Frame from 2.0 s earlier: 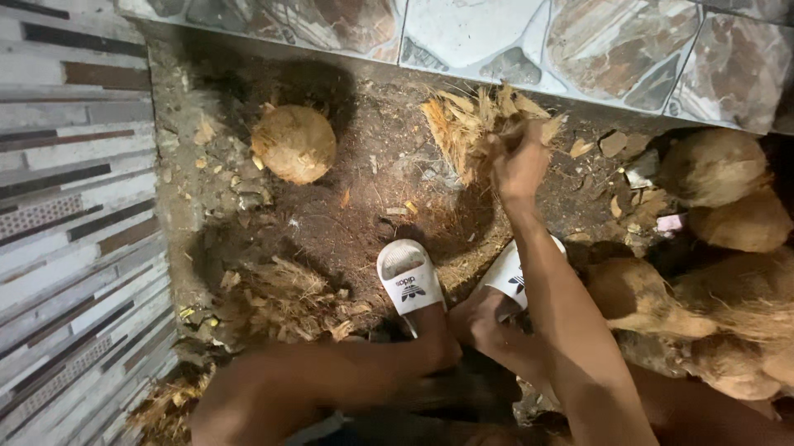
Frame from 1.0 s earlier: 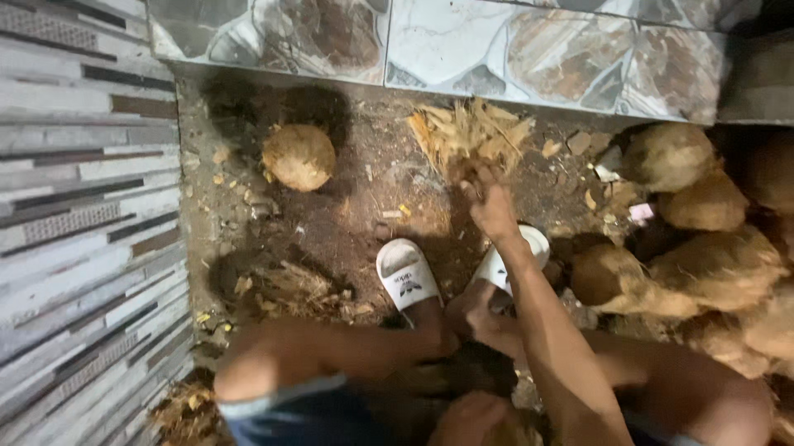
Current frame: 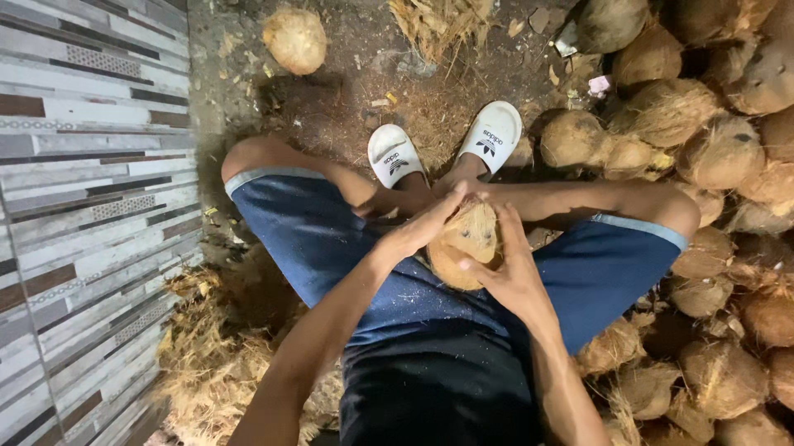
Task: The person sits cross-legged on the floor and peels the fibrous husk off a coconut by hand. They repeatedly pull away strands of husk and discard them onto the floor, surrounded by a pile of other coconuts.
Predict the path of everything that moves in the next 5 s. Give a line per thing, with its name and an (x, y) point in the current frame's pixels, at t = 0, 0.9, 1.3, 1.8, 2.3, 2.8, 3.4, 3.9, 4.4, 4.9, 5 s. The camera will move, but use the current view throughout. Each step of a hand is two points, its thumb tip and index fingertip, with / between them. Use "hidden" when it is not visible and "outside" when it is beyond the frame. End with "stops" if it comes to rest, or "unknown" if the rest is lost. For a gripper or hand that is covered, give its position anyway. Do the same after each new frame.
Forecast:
left hand: (470, 189)/(479, 198) (479, 181)/(484, 182) (473, 212)/(474, 209) (479, 195)/(476, 204) (488, 218)/(479, 205) (487, 198)/(479, 207) (477, 214)/(475, 199) (492, 193)/(467, 187) (491, 199)/(471, 187) (499, 213)/(472, 185) (494, 212)/(469, 183)
right hand: (455, 256)/(493, 198) (471, 259)/(492, 188) (484, 239)/(493, 213) (492, 215)/(497, 216) (486, 224)/(508, 234) (491, 218)/(494, 256) (467, 224)/(500, 245) (490, 221)/(498, 253) (485, 229)/(503, 256) (465, 239)/(505, 263) (469, 238)/(494, 270)

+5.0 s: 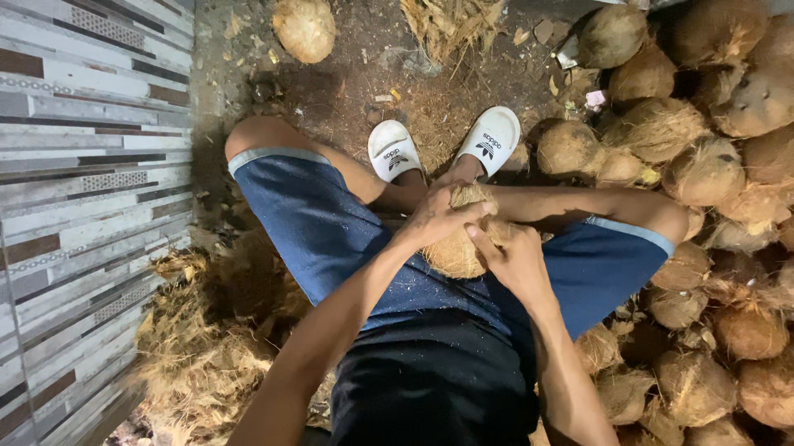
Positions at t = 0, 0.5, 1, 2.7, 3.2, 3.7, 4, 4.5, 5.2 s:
tuft of husk fibers: (498, 230) (522, 227) (532, 183) (439, 8) (435, 14) hidden hidden hidden hidden
left hand: (497, 205)/(472, 178) (485, 214)/(468, 192) (489, 224)/(479, 203) unknown
right hand: (470, 231)/(493, 264) (510, 222)/(504, 228) (518, 181)/(525, 171) (429, 29)/(431, 24) (427, 35)/(426, 15) (424, 40)/(427, 6) (443, 92)/(441, 90) (491, 219)/(482, 200) (488, 225)/(488, 208)

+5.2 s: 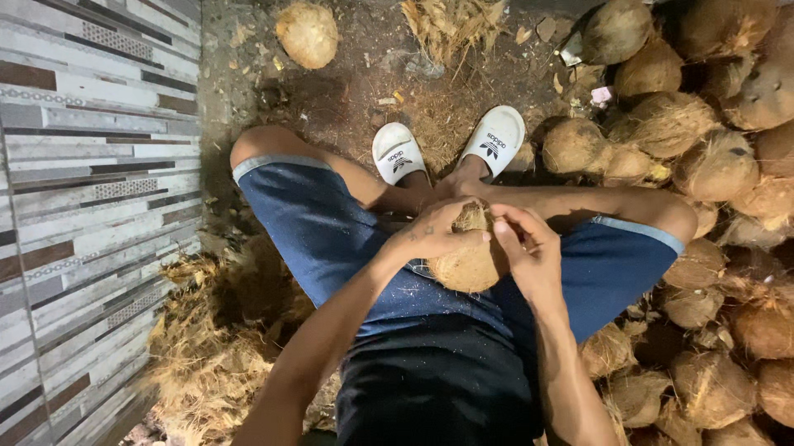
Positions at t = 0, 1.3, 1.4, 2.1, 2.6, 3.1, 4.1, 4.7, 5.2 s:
tuft of husk fibers: hidden hidden hidden hidden hidden hidden (506, 219) (538, 214) (530, 202)
left hand: (495, 235)/(487, 201) (497, 236)/(485, 201) (498, 236)/(486, 201) (475, 199)/(484, 202) (500, 208)/(493, 194) (498, 204)/(491, 196) (485, 230)/(481, 213) (492, 206)/(485, 205) (483, 222)/(482, 221)
right hand: (491, 225)/(491, 208) (499, 211)/(494, 219) (504, 212)/(496, 225) (472, 218)/(495, 229) (509, 217)/(505, 242) (485, 221)/(500, 243) (490, 223)/(508, 236) (520, 201)/(512, 212) (519, 193)/(506, 204)

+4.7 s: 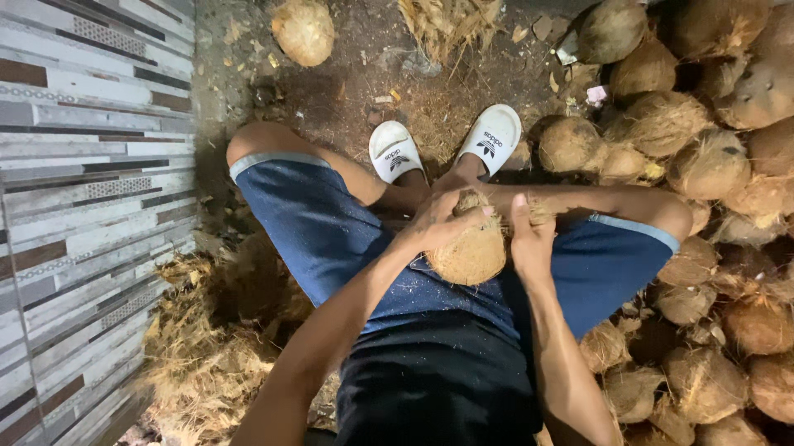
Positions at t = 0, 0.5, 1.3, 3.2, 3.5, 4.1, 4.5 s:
partly husked coconut: (466, 242) (466, 243) (467, 234) (443, 54) (468, 216) (456, 247) (461, 253)
tuft of husk fibers: (536, 212) (528, 200) (488, 138) outside hidden hidden hidden
left hand: (491, 205)/(484, 204) (482, 220)/(481, 219) (485, 215)/(490, 205) (483, 32)/(503, 68) (485, 190)/(479, 200) (467, 198)/(477, 199) (493, 241)/(480, 211)
right hand: (518, 199)/(510, 210) (517, 191)/(505, 202) (476, 135)/(476, 129) (465, 7)/outside (471, 76)/(466, 72) (491, 231)/(483, 210) (494, 229)/(484, 217)

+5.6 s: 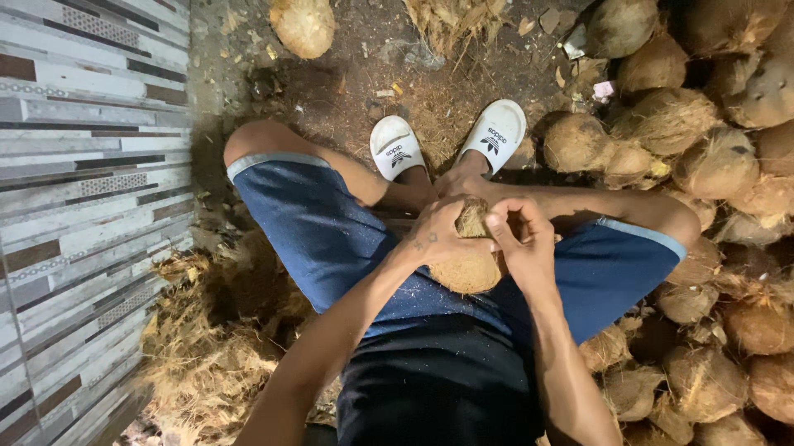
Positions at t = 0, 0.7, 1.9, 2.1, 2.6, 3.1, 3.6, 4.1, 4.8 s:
tuft of husk fibers: hidden hidden hidden (508, 217) (524, 232) (508, 212) (525, 221) (560, 213) (484, 146)
left hand: (500, 239)/(480, 198) (505, 230)/(483, 218) (494, 215)/(470, 200) (488, 210)/(471, 227) (481, 193)/(458, 224) (480, 208)/(473, 212) (486, 213)/(479, 219) (495, 237)/(485, 205) (492, 234)/(493, 212)
right hand: (487, 214)/(493, 210) (508, 217)/(512, 219) (510, 207)/(501, 239) (485, 217)/(504, 238) (512, 211)/(507, 247) (484, 202)/(494, 229) (529, 199)/(518, 233) (575, 183)/(557, 213) (475, 136)/(466, 142)

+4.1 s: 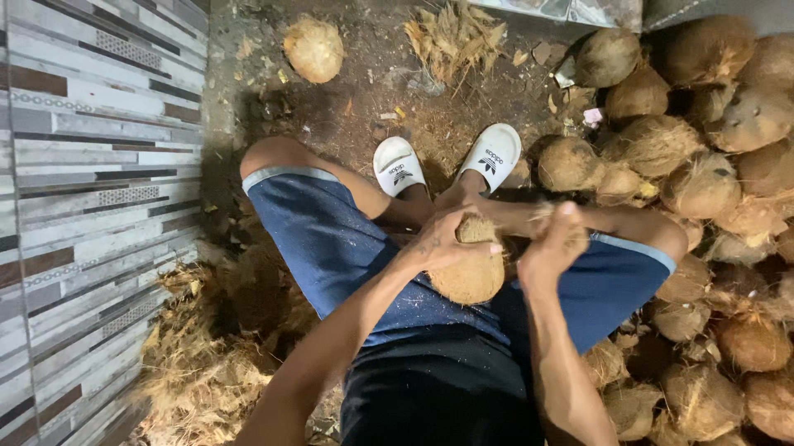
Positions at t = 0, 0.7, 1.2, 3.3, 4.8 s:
partly husked coconut: (466, 261) (464, 255) (465, 247) (471, 217) (462, 274)
tuft of husk fibers: (555, 225) (483, 165) (474, 131) hidden hidden
left hand: (495, 248)/(484, 219) (492, 245)/(492, 225) (492, 235)/(490, 223) (490, 216)/(482, 217) (488, 259)/(480, 242)
right hand: (568, 198)/(552, 226) (475, 156)/(466, 162) (461, 149)/(465, 136) (445, 65)/(452, 66) (479, 246)/(486, 227)

